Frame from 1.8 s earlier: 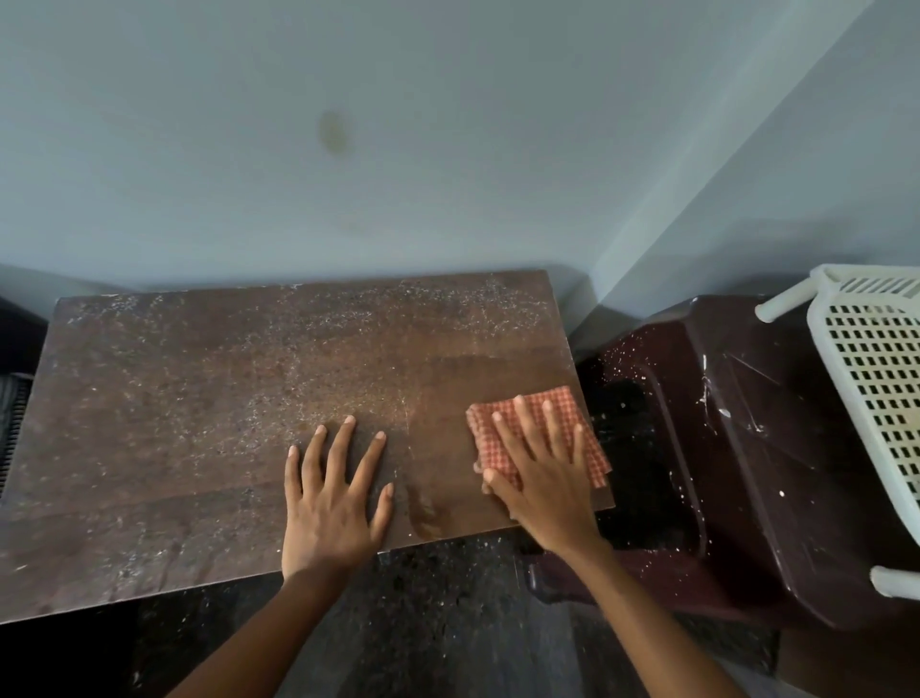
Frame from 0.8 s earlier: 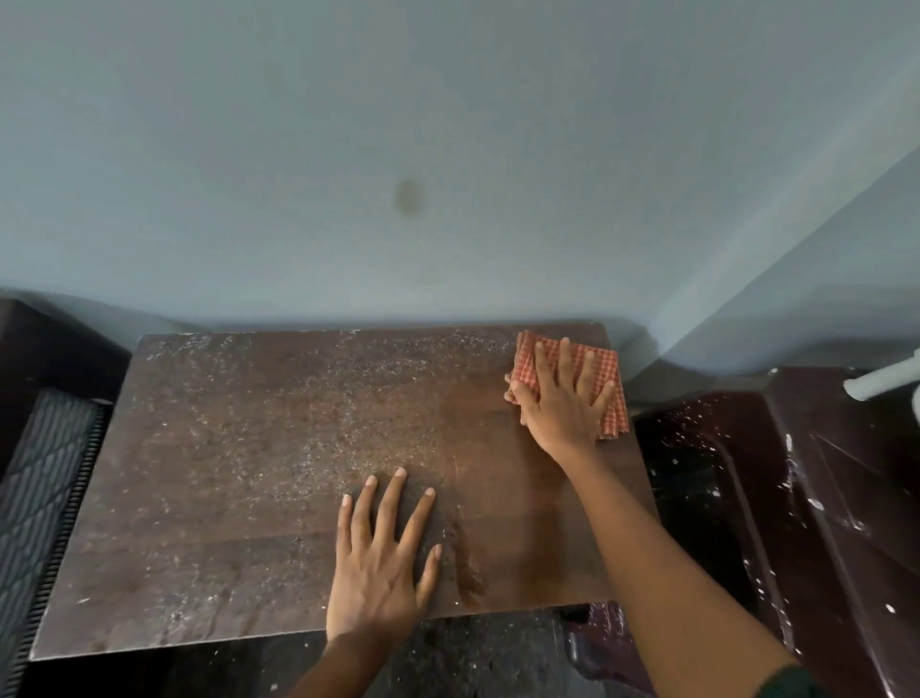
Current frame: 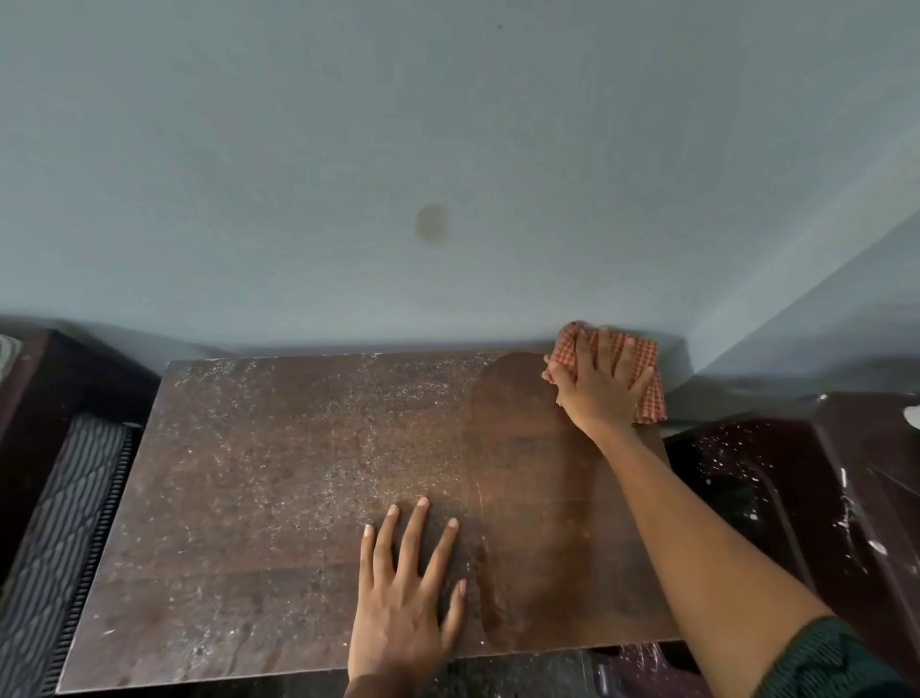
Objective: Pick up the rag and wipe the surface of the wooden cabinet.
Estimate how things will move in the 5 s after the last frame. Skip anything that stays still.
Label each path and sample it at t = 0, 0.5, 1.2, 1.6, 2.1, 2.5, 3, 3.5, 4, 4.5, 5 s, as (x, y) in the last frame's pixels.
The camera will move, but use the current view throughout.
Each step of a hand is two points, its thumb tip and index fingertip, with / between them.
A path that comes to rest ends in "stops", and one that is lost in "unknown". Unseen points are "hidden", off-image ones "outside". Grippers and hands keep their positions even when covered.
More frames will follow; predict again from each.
red checkered rag: (607, 374) (600, 398) (592, 404) (507, 405) (486, 379) (464, 438) (390, 400) (437, 384) (466, 435) (428, 515) (440, 475)
left hand: (458, 594)/(446, 536) (459, 584)/(445, 527) (430, 540)/(416, 495) (359, 466)/(348, 426) (259, 436)/(243, 397) (265, 454)/(247, 405) (263, 453)/(246, 404) (265, 450)/(249, 400) stops
right hand: (551, 362)/(578, 328) (546, 414)/(563, 366) (538, 418)/(556, 370) (454, 421)/(471, 372) (429, 383)/(456, 339) (416, 472)/(433, 411) (332, 427)/(360, 375) (379, 391)/(404, 344) (414, 455)/(439, 400) (374, 569)/(388, 505) (381, 506)/(406, 447)

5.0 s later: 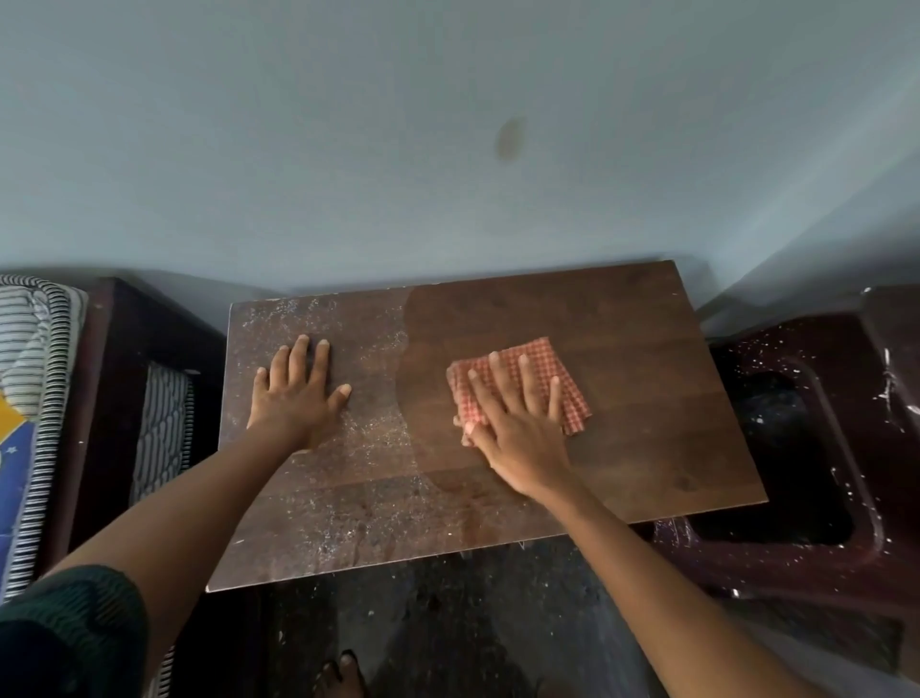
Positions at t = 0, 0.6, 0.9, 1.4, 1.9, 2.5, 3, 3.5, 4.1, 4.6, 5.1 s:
red checkered rag: (516, 389) (522, 407) (546, 502) (462, 454) (496, 490) (448, 503) (357, 548) (260, 516) (290, 500) (403, 464) (414, 448)
left hand: (348, 381)/(323, 337) (347, 382)/(321, 338) (346, 382)/(320, 338) (346, 384)/(320, 340) (242, 439)/(213, 407) (226, 447)/(226, 437) (227, 451)/(235, 445) (231, 448)/(225, 456) (238, 444)/(223, 455) (232, 446)/(221, 457) (208, 440)/(217, 456)
right hand: (468, 418)/(477, 368) (471, 439)/(482, 386) (511, 556)/(507, 496) (412, 493)/(422, 438) (450, 513)/(456, 460) (408, 547)/(411, 493) (320, 613)/(317, 549) (203, 573)/(214, 513) (229, 525)/(254, 478) (354, 475)/(371, 431) (381, 487)/(379, 436)

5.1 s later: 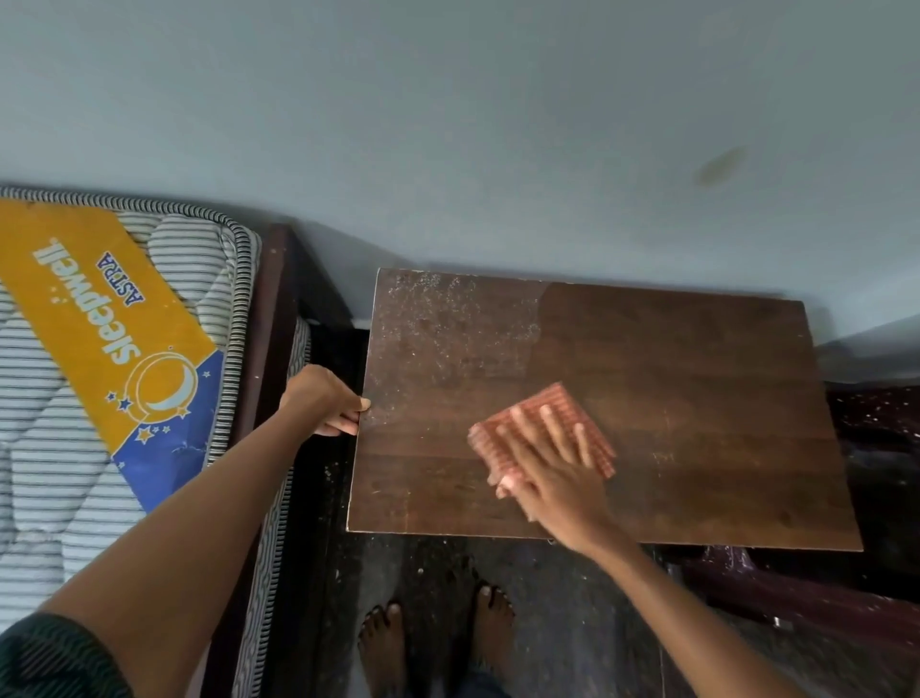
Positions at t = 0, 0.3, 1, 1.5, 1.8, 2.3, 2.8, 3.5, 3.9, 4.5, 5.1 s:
red checkered rag: (542, 439) (499, 371) (496, 342) (553, 327) (486, 337) (486, 303) (399, 292) (414, 476) (393, 393) (399, 372) (496, 481)
left hand: (349, 394)/(358, 411) (365, 403)/(359, 413) (370, 402)/(358, 413) (372, 402)/(357, 417) (370, 401)/(357, 418) (369, 404)/(356, 416) (365, 399)/(354, 416) (369, 405)/(357, 424) (345, 353)/(356, 379) (309, 360)/(311, 356) (457, 421)/(455, 388)
right hand: (508, 469)/(507, 421) (456, 386)/(467, 342) (444, 354)/(464, 313) (512, 340)/(524, 291) (459, 373)/(448, 329) (447, 320)/(459, 276) (363, 324)/(362, 287) (373, 530)/(375, 473) (359, 450)/(352, 392) (352, 418)/(353, 362) (441, 522)/(452, 469)

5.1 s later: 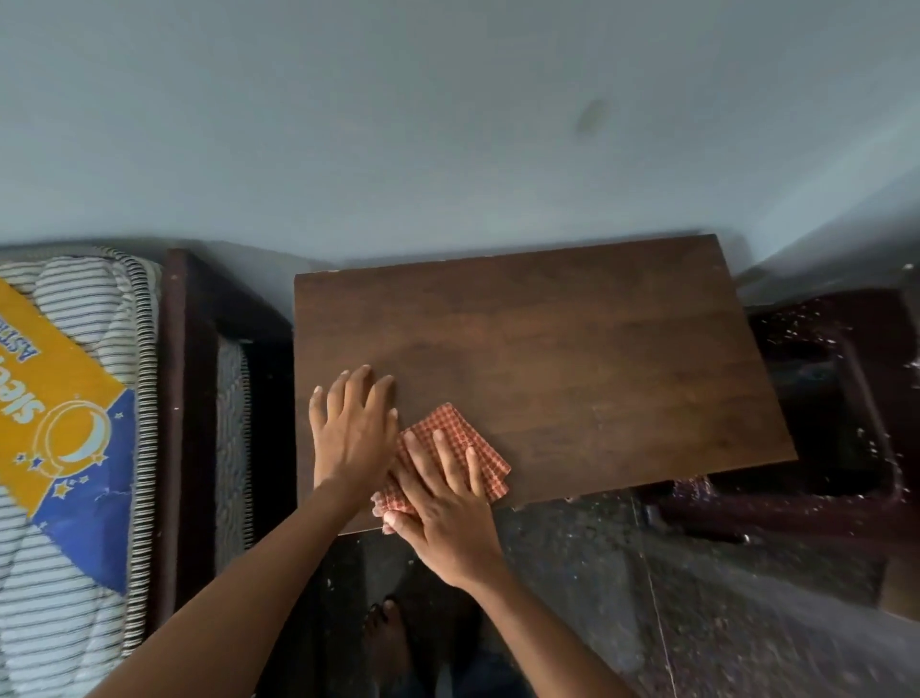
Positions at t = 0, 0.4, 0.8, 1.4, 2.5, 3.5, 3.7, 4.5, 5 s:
red checkered rag: (441, 462) (680, 437) (683, 312) (397, 470) (528, 477) (471, 518) (456, 509) (426, 511) (333, 525)
left hand: (390, 412)/(384, 380) (464, 407)/(453, 383) (469, 386)/(459, 361) (359, 468)/(356, 436) (347, 493)/(348, 462) (302, 541)/(291, 516) (303, 538)/(303, 524) (304, 558)/(309, 524) (267, 562)/(278, 526)
right hand: (391, 513)/(396, 459) (633, 432)/(658, 399) (633, 306)/(669, 273) (356, 553)/(344, 499) (493, 505)/(491, 464) (442, 535)/(426, 518) (437, 530)/(409, 518) (414, 510)/(386, 526) (331, 540)/(289, 554)

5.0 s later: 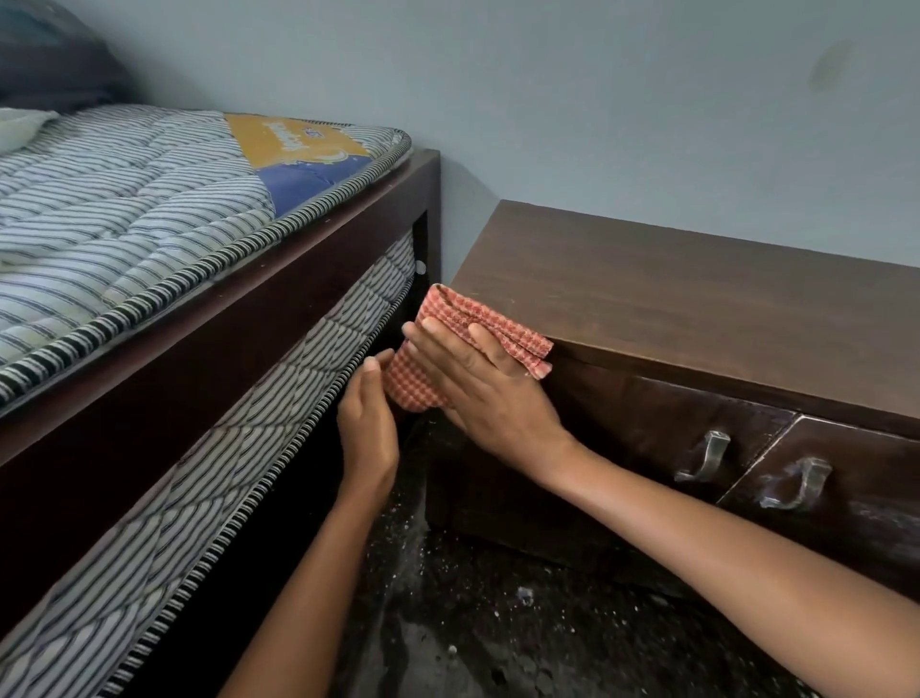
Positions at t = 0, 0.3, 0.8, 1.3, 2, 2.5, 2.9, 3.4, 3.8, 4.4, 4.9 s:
red checkered rag: (463, 347) (573, 370) (751, 393) (540, 359) (521, 444) (505, 482) (466, 463) (503, 489) (490, 528) (451, 519) (491, 510)
left hand: (368, 358)/(394, 344) (422, 362)/(421, 334) (436, 363)/(424, 330) (367, 370)/(411, 381) (402, 387)/(431, 396) (404, 389)/(433, 403) (414, 388)/(433, 408) (394, 393)/(434, 410) (408, 461)/(428, 450) (403, 486)/(420, 465) (394, 491)/(416, 467)
right hand: (438, 392)/(407, 338) (548, 396)/(517, 355) (697, 422)/(748, 346) (511, 397)/(482, 347) (516, 462)/(477, 425) (506, 498)/(461, 467) (456, 493)/(423, 457) (500, 509)/(462, 474) (493, 549)/(454, 526) (450, 544)/(417, 520) (489, 531)/(458, 503)

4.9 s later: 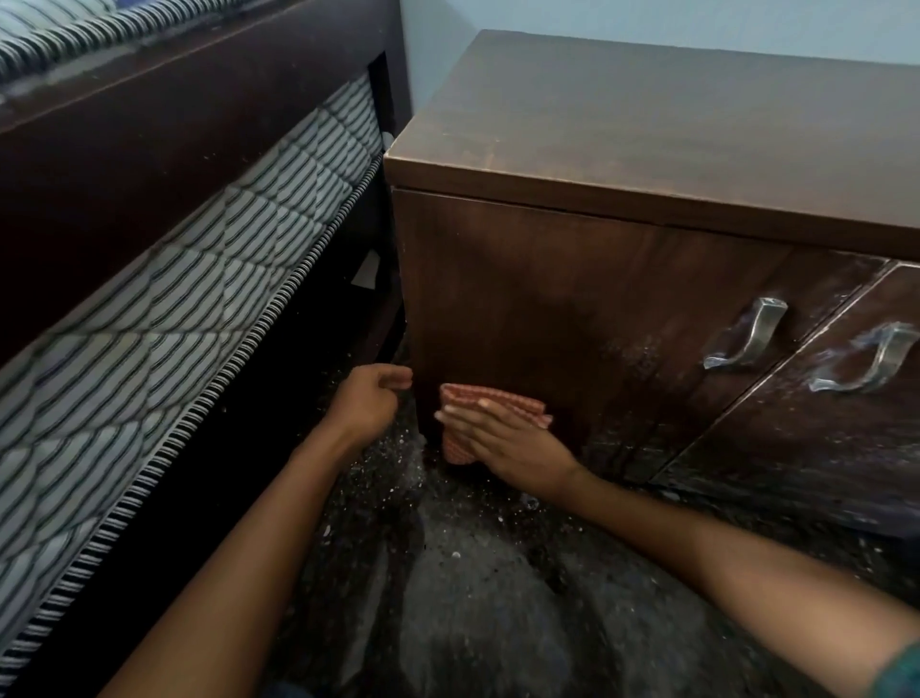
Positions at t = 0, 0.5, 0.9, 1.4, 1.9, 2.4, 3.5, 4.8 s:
red checkered rag: (489, 419) (611, 447) (571, 465) (615, 458) (637, 434) (596, 381) (647, 345) (756, 371)
left hand: (377, 405)/(401, 378) (445, 434)/(456, 420) (441, 411)/(464, 401) (440, 415)/(462, 403) (446, 409)/(461, 399) (458, 408)/(455, 409) (453, 415)/(449, 419) (537, 424)/(540, 424)
right hand: (488, 441)/(452, 414) (600, 459)/(565, 432) (572, 479)/(542, 457) (612, 471)/(568, 441) (618, 460)/(608, 408) (560, 409)/(577, 344) (594, 335)/(702, 310) (785, 376)/(788, 356)

